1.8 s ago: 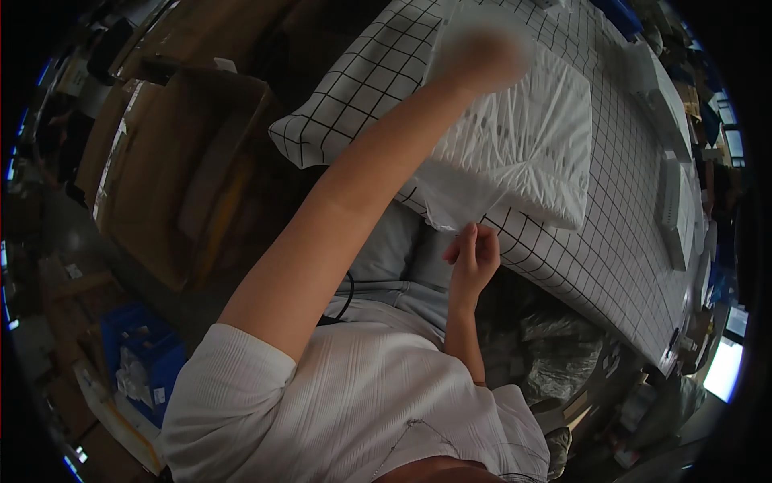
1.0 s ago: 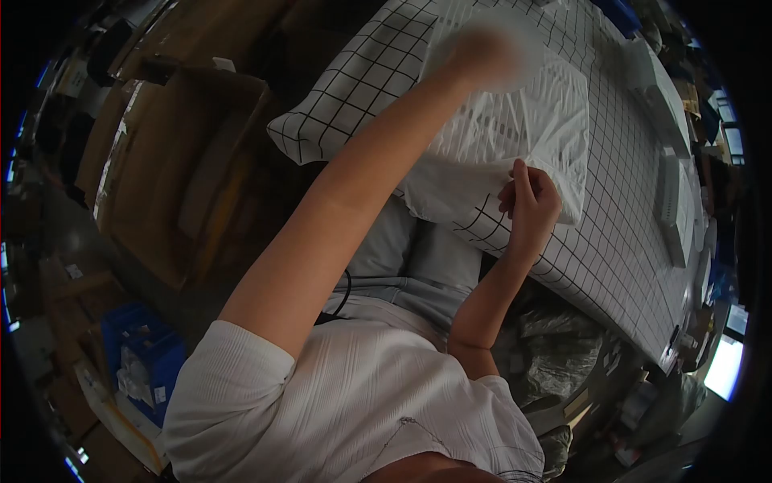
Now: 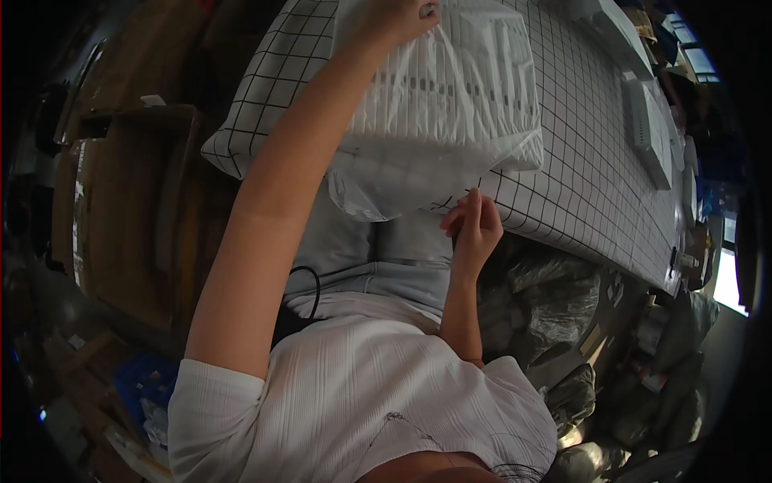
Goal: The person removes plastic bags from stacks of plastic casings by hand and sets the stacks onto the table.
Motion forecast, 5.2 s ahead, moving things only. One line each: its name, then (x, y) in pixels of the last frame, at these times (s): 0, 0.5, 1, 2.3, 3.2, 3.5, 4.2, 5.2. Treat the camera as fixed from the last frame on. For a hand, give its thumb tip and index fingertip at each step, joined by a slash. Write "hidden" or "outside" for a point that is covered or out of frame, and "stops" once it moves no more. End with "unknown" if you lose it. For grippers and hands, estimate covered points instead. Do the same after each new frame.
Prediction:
clear plastic bag: (434, 103) (438, 96) (435, 105) (439, 77) stops
left hand: (447, 23)/(451, 9) (450, 23)/(458, 8) (457, 25)/(469, 11) unknown
right hand: (471, 190)/(459, 204) (515, 150)/(503, 166) (507, 191)/(497, 205) unknown

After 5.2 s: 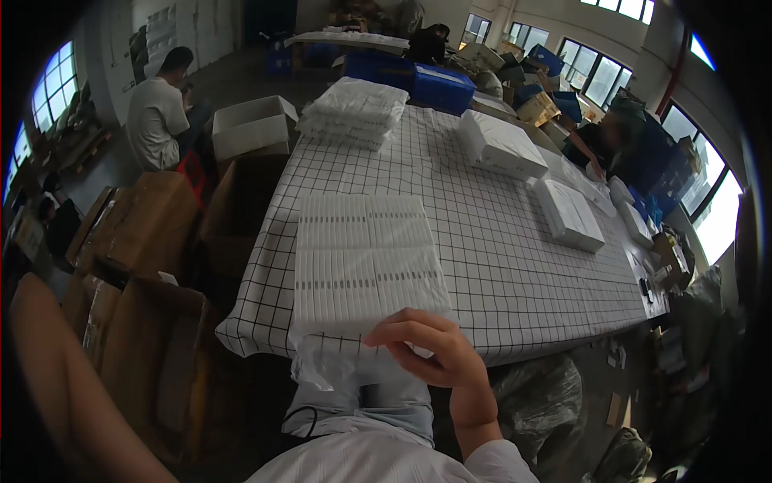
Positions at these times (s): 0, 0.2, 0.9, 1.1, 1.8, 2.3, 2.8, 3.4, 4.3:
clear plastic bag: (368, 268) (368, 268) (368, 272) (369, 274) (369, 272) (366, 263) (365, 264) (361, 261) (336, 185)
stack of white plastic casings: (411, 281) (411, 281) (411, 281) (411, 281) (411, 281) (411, 281) (404, 278) (397, 281) (365, 189)
stack of white plastic casings: (334, 289) (334, 289) (334, 289) (334, 289) (334, 289) (334, 289) (332, 278) (326, 276) (308, 184)
stack of white plastic casings: (399, 221) (399, 221) (399, 221) (399, 221) (399, 221) (399, 221) (396, 214) (393, 214) (366, 150)
stack of white plastic casings: (334, 221) (334, 221) (334, 221) (334, 221) (334, 221) (334, 221) (334, 214) (332, 210) (320, 148)
left hand: (124, 424)/(171, 455) (123, 418)/(169, 450) (110, 467)/outside (159, 457)/outside (391, 347)/(389, 316) (309, 323)/(293, 276) (307, 262)/(301, 254) (309, 246)/(304, 246) (283, 177)/(274, 170)
right hand: (391, 346)/(375, 340) (439, 316)/(434, 307) (419, 342)/(425, 325) (420, 332)/(442, 316) (429, 316)/(444, 305) (463, 286)/(464, 276) (443, 264)/(446, 261) (419, 268)/(424, 262) (389, 197)/(397, 195)

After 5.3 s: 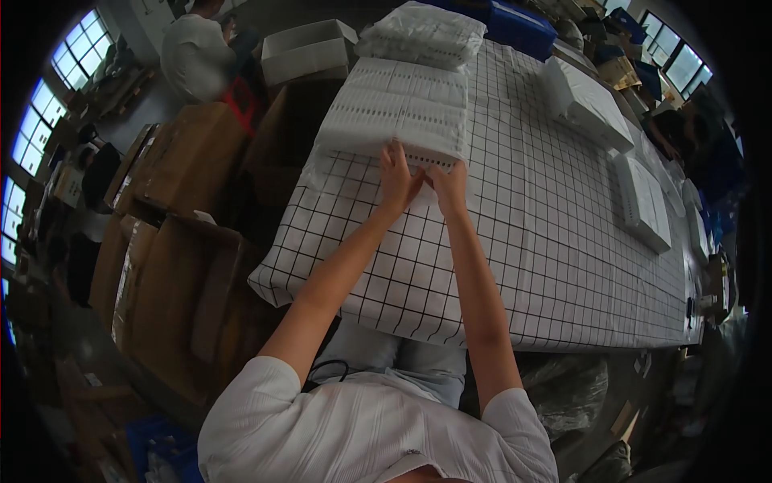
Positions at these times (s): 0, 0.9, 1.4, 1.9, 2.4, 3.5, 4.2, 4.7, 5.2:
stack of white plastic casings: (432, 133) (434, 133) (435, 134) (436, 132) (432, 131) (430, 139) (423, 191) (417, 187) (410, 187)
left hand: (421, 167)/(395, 139) (421, 166)/(396, 137) (414, 167)/(397, 135) (417, 159)/(401, 140) (422, 147)/(402, 130) (407, 171)/(385, 143) (400, 222)/(384, 204) (406, 216)/(387, 182) (389, 198)/(372, 177)
right hand: (431, 166)/(445, 155) (437, 167)/(442, 152) (441, 172)/(442, 160) (441, 170)/(441, 158) (438, 169)/(441, 159) (444, 176)/(445, 165) (438, 239)/(454, 218) (431, 217)/(452, 197) (432, 204)/(461, 175)

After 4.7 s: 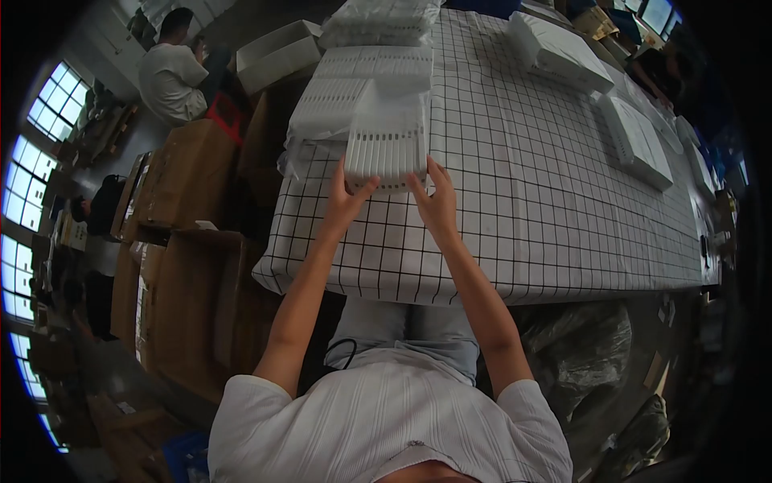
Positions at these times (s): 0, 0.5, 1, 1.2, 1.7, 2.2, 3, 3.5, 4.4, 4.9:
stack of white plastic casings: (387, 151) (375, 150) (479, 218) (529, 188) (542, 141) (566, 141) stops
left hand: (381, 179)/(360, 154) (358, 164)/(344, 151) (457, 261)/(444, 209) (509, 223)/(503, 173) (534, 169)/(521, 131) (552, 167)/(545, 129) (345, 165)/(333, 149) (338, 160)/(328, 142) (314, 133)/(297, 123) (316, 138)/(303, 131)
right hand: (407, 177)/(427, 156) (400, 161)/(423, 129) (500, 259)/(524, 227) (546, 226)/(564, 205) (562, 170)/(577, 145) (579, 173)/(596, 157) (400, 187)/(390, 177) (351, 139)/(348, 98) (350, 148)/(346, 117) (347, 141)/(357, 126)

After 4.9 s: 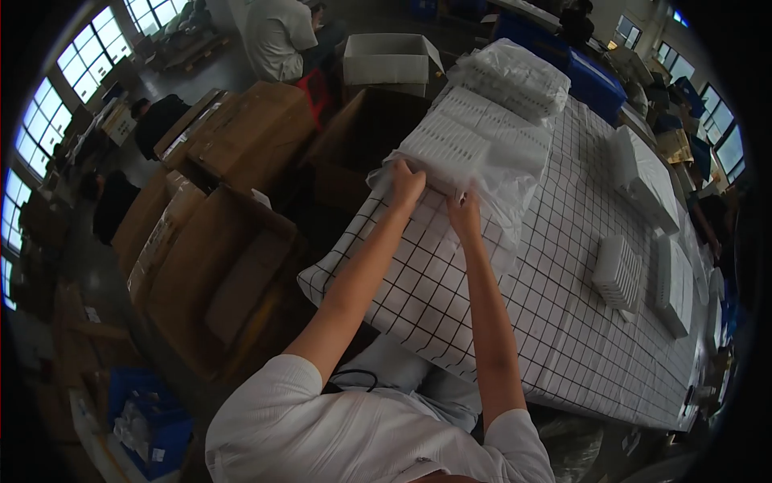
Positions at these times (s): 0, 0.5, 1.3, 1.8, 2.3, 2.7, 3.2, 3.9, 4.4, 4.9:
stack of white plastic casings: (443, 153) (451, 161) (454, 267) (511, 323) (542, 322) (549, 312) (551, 307) (591, 244) (596, 239) (590, 236)
left hand: (420, 174)/(408, 159) (429, 191)/(400, 170) (433, 313)/(413, 284) (478, 372)/(475, 344) (529, 350)/(516, 300) (528, 352)/(535, 288) (527, 341)/(539, 287) (581, 262)/(585, 218) (576, 269)/(585, 240) (451, 232)/(456, 217)
right hand: (449, 193)/(462, 182) (458, 209)/(472, 202) (475, 325)/(499, 304) (526, 372)/(546, 359) (542, 368)/(569, 355) (544, 359)/(577, 344) (540, 355)/(578, 341) (589, 283)/(622, 268) (599, 284)/(627, 267) (479, 260)/(477, 245)

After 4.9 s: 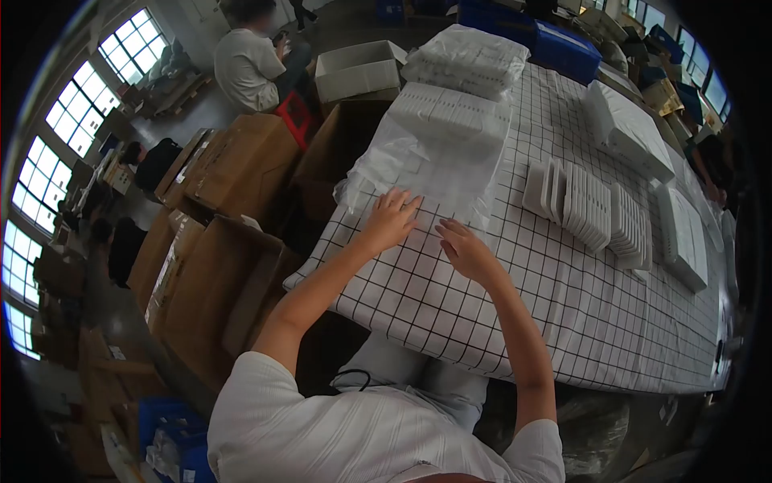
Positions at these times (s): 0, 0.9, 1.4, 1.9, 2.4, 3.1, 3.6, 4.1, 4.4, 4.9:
stack of white plastic casings: (476, 120) (476, 120) (476, 120) (476, 120) (480, 121) (480, 126) (475, 126) (472, 131) stops
left hand: (414, 221)/(417, 206) (367, 173)/(369, 163) (427, 229)/(436, 217) (466, 149)/(455, 133) (469, 146)/(450, 125) (463, 145)/(446, 129) (456, 146)/(440, 129) (456, 147)/(434, 136) (458, 157)/(444, 139) (458, 159)/(430, 135)
right hand: (443, 242)/(439, 228) (439, 182)/(446, 165) (474, 148)/(479, 144) (476, 147)/(489, 139) (476, 147)/(484, 140) (474, 158)/(486, 146) (485, 148)/(496, 141) (472, 150)/(492, 144) (474, 152)/(481, 146) (473, 153)/(475, 144)

